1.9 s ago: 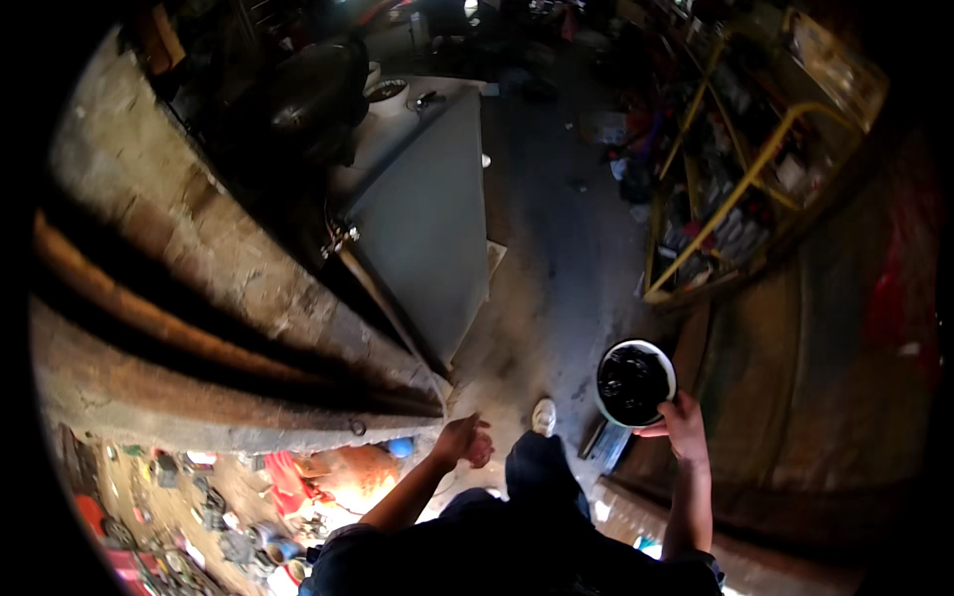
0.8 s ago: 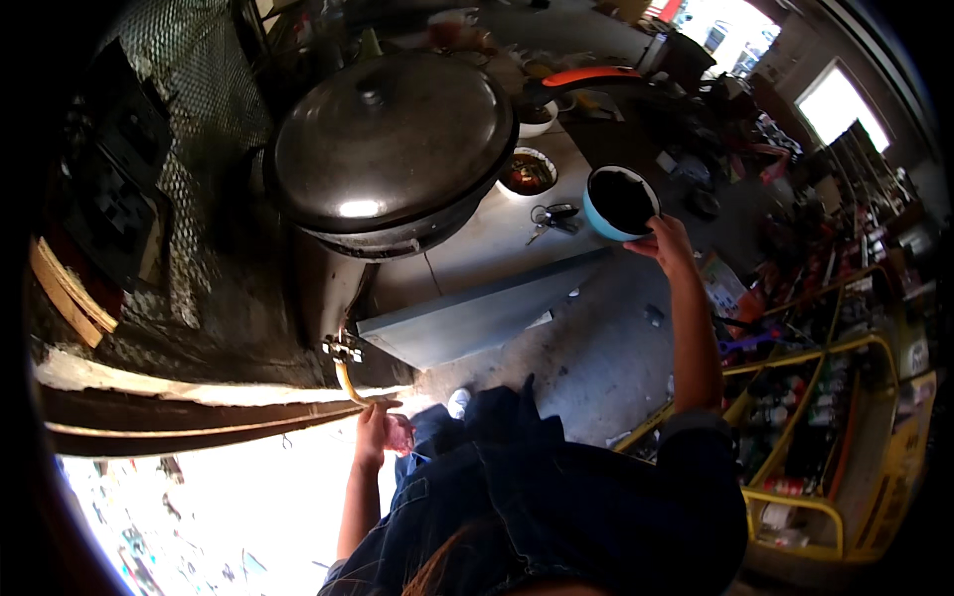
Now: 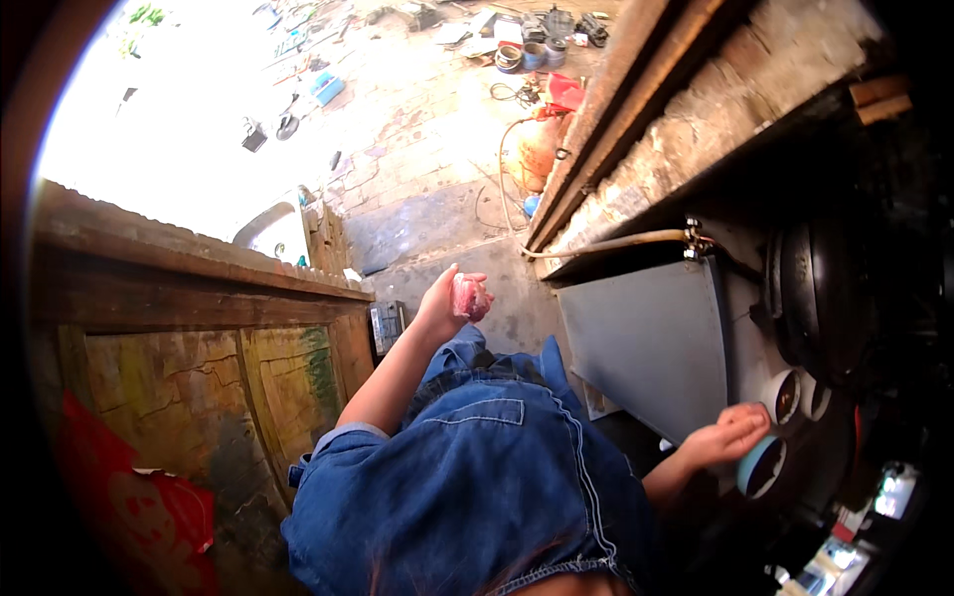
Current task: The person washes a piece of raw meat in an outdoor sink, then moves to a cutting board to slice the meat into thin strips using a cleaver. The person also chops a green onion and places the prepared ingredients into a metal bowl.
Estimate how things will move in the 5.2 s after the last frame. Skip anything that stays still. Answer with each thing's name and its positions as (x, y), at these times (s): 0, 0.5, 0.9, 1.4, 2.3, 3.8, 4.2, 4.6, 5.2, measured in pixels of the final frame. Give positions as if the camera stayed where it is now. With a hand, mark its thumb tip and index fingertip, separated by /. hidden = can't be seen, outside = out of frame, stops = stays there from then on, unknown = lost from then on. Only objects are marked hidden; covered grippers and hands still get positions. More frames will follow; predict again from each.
piece of raw meat: (471, 298) (316, 247) (293, 243) (292, 228) (283, 257) (287, 251) (289, 259) (285, 250) (281, 251)
left hand: (453, 265)/(481, 278) (290, 244)/(309, 230) (276, 247)/(286, 234) (282, 236)/(284, 229) (282, 271)/(281, 264) (280, 261)/(283, 257) (284, 273)/(284, 264) (278, 261)/(281, 257) (273, 261)/(276, 257)
right hand: (761, 416)/(747, 406) (463, 172)/(458, 208) (331, 113)/(344, 141) (245, 143)/(258, 148) (262, 269)/(253, 261) (254, 262)/(255, 277) (274, 235)/(277, 241) (278, 247)/(281, 252) (273, 248)/(277, 254)

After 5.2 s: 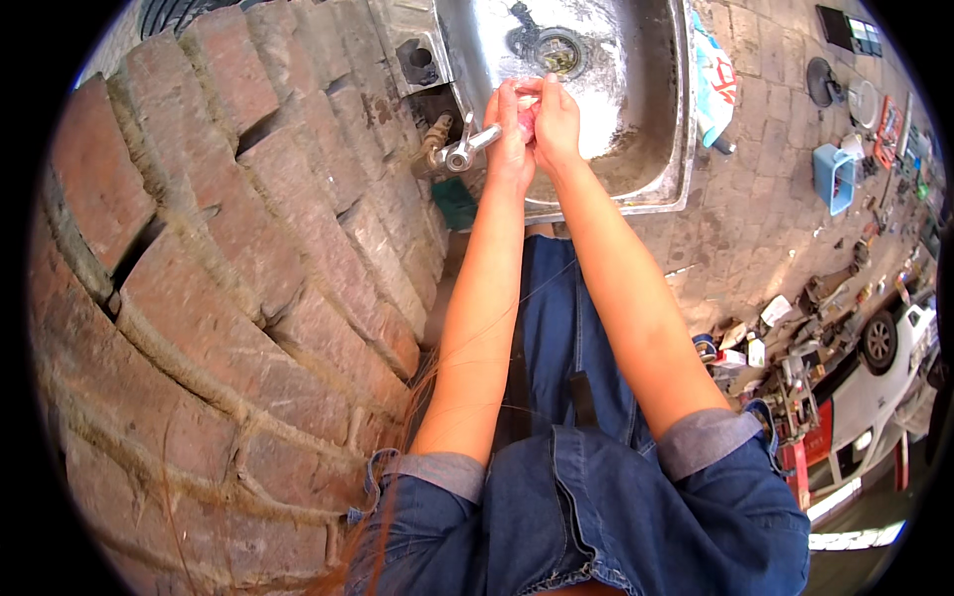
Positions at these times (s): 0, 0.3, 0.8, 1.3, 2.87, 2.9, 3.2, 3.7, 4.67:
piece of raw meat: (528, 116) (522, 113) (508, 111) (526, 102) (441, 407) (442, 411) (431, 438) hidden hidden
left hand: (499, 91)/(519, 83) (487, 102)/(492, 85) (488, 82)/(509, 75) (492, 100)/(505, 99) (433, 408)/(438, 405) (430, 409)/(434, 406) (422, 436)/(424, 435) (381, 415)/(384, 411) (313, 396)/(316, 394)
right hand: (549, 77)/(526, 87) (554, 93)/(527, 98) (522, 79)/(508, 81) (487, 129)/(475, 145) (373, 326)/(376, 312) (355, 332)/(358, 316) (263, 366)/(265, 355) (194, 361)/(192, 355) (229, 410)/(226, 409)

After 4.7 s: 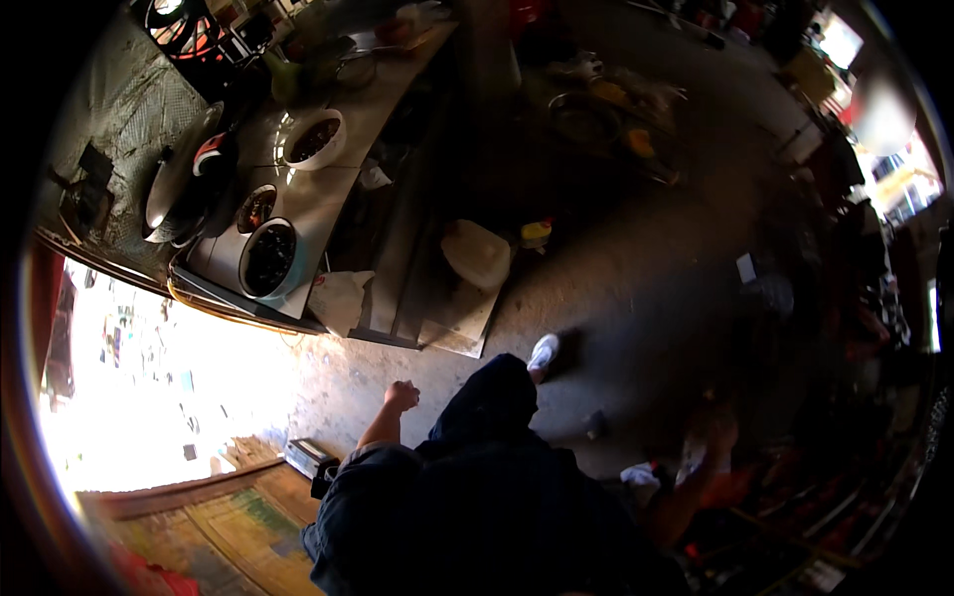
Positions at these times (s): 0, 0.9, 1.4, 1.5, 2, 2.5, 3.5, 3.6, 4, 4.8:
cleaver with wooden handle: hidden (674, 142) (674, 142) (678, 142) (679, 101) (684, 111) (684, 104) stops
left hand: (410, 406)/(408, 405) (502, 297)/(494, 296) (594, 202)/(592, 205) (599, 228)/(597, 234) (619, 216)/(616, 216) (673, 158)/(663, 147) (676, 159)/(671, 147) (677, 159)/(671, 147) (675, 162)/(667, 147) (669, 166)/(666, 156)
right hand: (709, 418)/(720, 417) (702, 206)/(703, 208) (669, 193)/(680, 195) (672, 196)/(681, 199) (695, 158)/(696, 163) (701, 165)/(699, 172) (704, 157)/(699, 157) (704, 157)/(699, 157) (705, 158)/(700, 159) (703, 148)/(700, 152)

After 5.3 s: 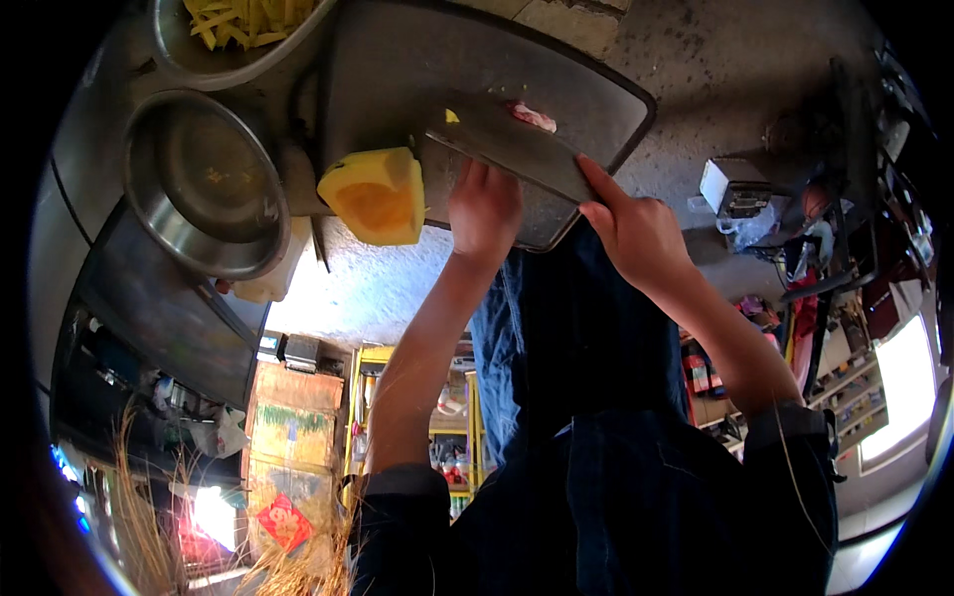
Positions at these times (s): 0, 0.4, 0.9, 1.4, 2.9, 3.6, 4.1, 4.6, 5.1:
piece of raw meat: (528, 118) (490, 146) (490, 147) (487, 144) (506, 119) (511, 119) (515, 115) (511, 111) (514, 121)
cleaver with wooden handle: (510, 150) (484, 140) (508, 192) (454, 133) (523, 187) (479, 123) (488, 117) (508, 146) (521, 193)
left hand: (508, 170)/(505, 148) (506, 147)/(462, 126) (478, 146)/(471, 135) (480, 153)/(472, 138) (493, 136)/(476, 128) (499, 141)/(474, 124) (497, 137)/(477, 118) (496, 141)/(479, 123) (513, 144)/(488, 125)
right hand: (580, 207)/(589, 160) (540, 194)/(544, 164) (560, 248)/(563, 220) (500, 192)/(519, 157) (566, 245)/(578, 213) (517, 178)/(533, 164) (529, 171)/(536, 159) (536, 199)/(553, 180) (574, 246)/(577, 219)

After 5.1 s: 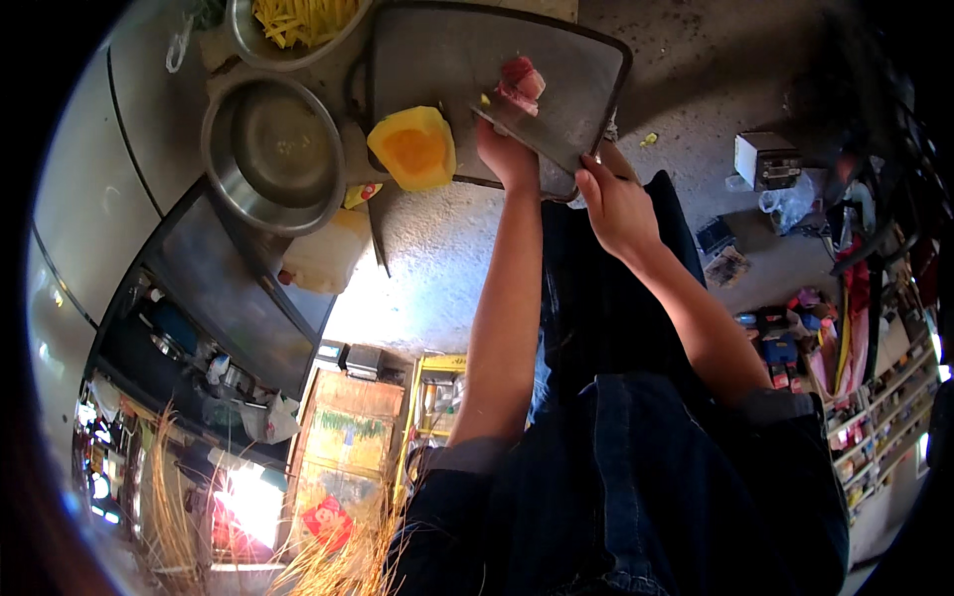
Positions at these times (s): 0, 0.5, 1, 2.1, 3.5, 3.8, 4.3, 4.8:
cleaver with wooden handle: (528, 134) (532, 142) (499, 106) (509, 102) (524, 139) (507, 123) (486, 86) (508, 104)
right hand: (580, 174)/(586, 160) (578, 182)/(593, 168) (540, 144)/(561, 147) (536, 139)/(560, 139) (567, 174)/(585, 165) (546, 158)/(572, 155) (522, 123)/(547, 115) (545, 139)/(561, 138)

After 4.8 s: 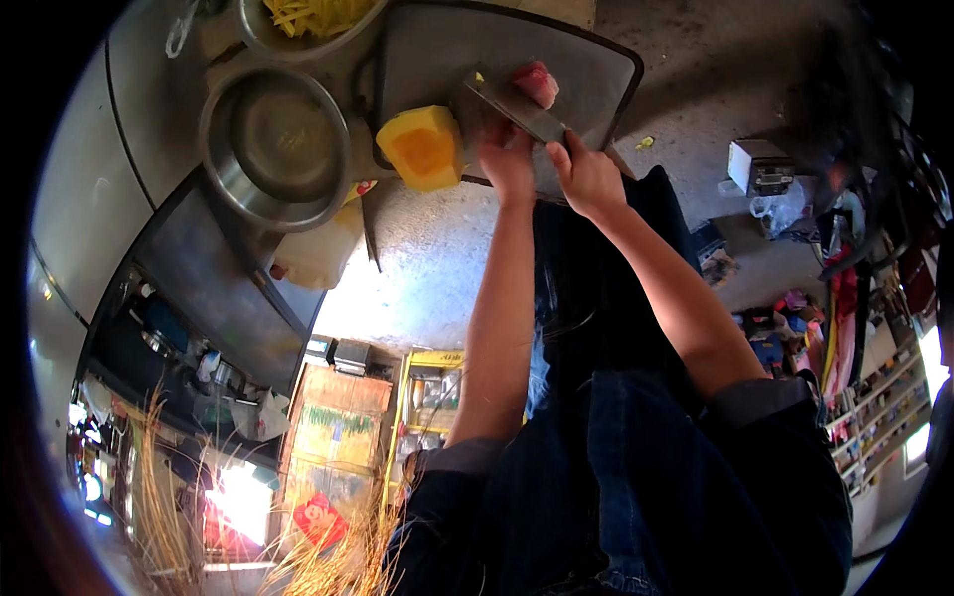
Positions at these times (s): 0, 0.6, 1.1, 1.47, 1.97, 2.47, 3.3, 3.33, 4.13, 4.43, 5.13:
cleaver with wooden handle: (516, 107) (538, 151) (538, 144) (525, 122) (496, 93) (507, 102) (536, 152) (536, 152) (509, 121) (501, 110) (480, 83)
right hand: (553, 144)/(566, 142) (587, 196)/(599, 180) (572, 186)/(589, 174) (561, 162)/(571, 167) (526, 127)/(547, 150) (542, 140)/(560, 159) (578, 195)/(586, 184) (578, 195)/(587, 183) (551, 158)/(564, 168) (537, 147)/(559, 169) (516, 123)/(533, 140)

